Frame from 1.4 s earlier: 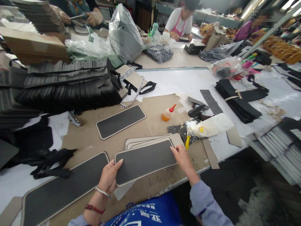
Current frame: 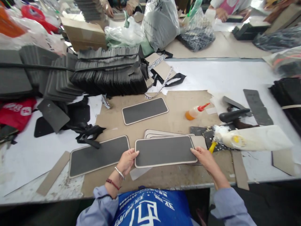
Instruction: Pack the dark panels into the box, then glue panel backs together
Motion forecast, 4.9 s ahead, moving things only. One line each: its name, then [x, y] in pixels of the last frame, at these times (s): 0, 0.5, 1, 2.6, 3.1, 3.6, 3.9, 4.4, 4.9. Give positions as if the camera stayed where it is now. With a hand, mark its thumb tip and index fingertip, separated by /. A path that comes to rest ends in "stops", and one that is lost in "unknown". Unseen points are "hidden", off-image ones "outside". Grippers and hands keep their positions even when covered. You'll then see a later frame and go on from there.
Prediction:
dark rectangular panel: [166, 151] [164, 153] [164, 153] [165, 153] [164, 152] [164, 151] [143, 155] [86, 166] [83, 161]
beige backing panel: [166, 153] [164, 154] [164, 154] [165, 154] [164, 154] [164, 152] [143, 156] [87, 168] [84, 162]
left hand: [142, 152]/[142, 151] [141, 154]/[142, 151] [142, 157]/[143, 158] [141, 155]/[143, 154] [142, 156]/[143, 156] [143, 154]/[143, 153] [119, 156]/[121, 155] [66, 171]/[69, 171] [67, 164]/[69, 163]

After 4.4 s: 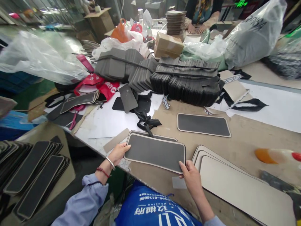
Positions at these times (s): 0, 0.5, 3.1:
dark rectangular panel: [155, 153] [153, 148] [148, 144]
beige backing panel: [155, 154] [152, 149] [148, 145]
left hand: [133, 146]/[134, 147] [132, 140]/[132, 140] [192, 175]/[183, 169]
right hand: [180, 162]/[185, 170] [174, 155]/[178, 164] outside

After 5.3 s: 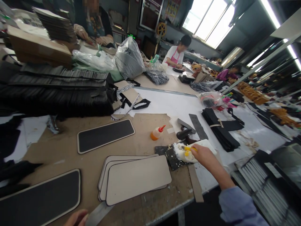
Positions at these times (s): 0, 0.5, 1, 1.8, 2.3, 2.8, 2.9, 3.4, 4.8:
yellow-handled glue brush: [187, 149] [223, 192] [152, 202] [137, 172] [155, 167] [162, 183] [141, 193] [129, 201] [168, 185]
right hand: [192, 149]/[192, 151] [239, 213]/[233, 204] [160, 201]/[164, 195] [139, 168]/[143, 168] [158, 163]/[158, 163] [159, 183]/[158, 179] [144, 192]/[143, 186] [131, 202]/[132, 197] [169, 186]/[167, 182]

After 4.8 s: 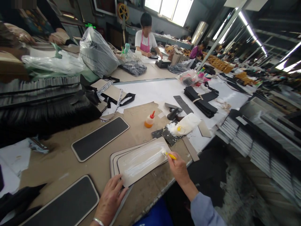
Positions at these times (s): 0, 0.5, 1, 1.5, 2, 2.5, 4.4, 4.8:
yellow-handled glue brush: [169, 155] [151, 158] [131, 179] [165, 161] [160, 169] [159, 162] hidden hidden
right hand: [170, 155]/[168, 154] [153, 158]/[148, 156] [133, 178]/[126, 174] [167, 165]/[163, 160] [161, 173]/[157, 168] [160, 165]/[157, 160] [104, 126]/[106, 127] [67, 138]/[72, 139]

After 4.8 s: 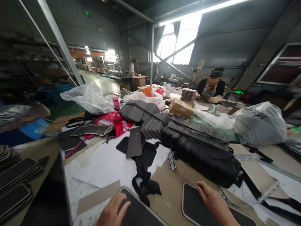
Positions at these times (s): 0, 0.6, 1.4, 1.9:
right hand: [198, 187]/[197, 189] [145, 143]/[146, 142] [142, 132]/[145, 124] [152, 130]/[155, 123]

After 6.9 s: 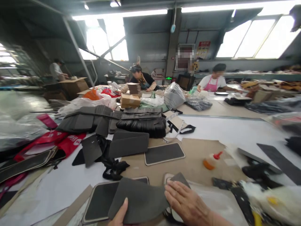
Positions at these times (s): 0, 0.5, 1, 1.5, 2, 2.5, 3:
dark rectangular panel: [143, 200] outside [200, 219] [200, 201] [202, 201] [202, 201] [196, 201]
beige backing panel: [214, 202] [214, 202] [214, 202] [214, 202] [214, 202] [210, 196] [204, 199]
right hand: [173, 203]/[164, 193] outside outside [232, 203]/[237, 210] [232, 201]/[237, 210] [234, 199]/[238, 209] [228, 202]/[233, 211]

